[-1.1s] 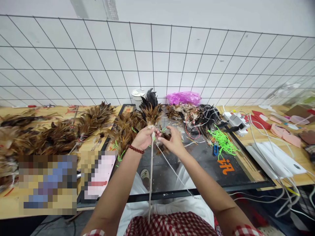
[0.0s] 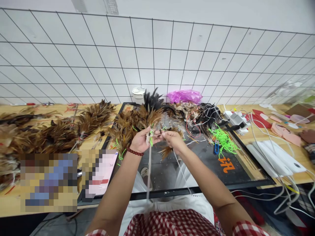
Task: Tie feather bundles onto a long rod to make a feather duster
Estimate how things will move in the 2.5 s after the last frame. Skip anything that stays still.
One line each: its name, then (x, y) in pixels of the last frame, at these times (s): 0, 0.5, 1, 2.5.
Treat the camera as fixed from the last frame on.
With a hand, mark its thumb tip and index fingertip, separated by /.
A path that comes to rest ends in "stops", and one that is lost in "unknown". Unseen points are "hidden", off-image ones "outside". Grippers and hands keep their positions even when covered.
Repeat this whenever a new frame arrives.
white binding string: (174, 152) (179, 145) (169, 141) (179, 140)
left hand: (152, 127)/(153, 131) (154, 126)/(158, 128) (152, 123)/(156, 127) (156, 137)/(154, 142)
right hand: (160, 134)/(161, 139) (170, 132)/(169, 135) (167, 140)/(166, 143) (183, 138)/(183, 141)

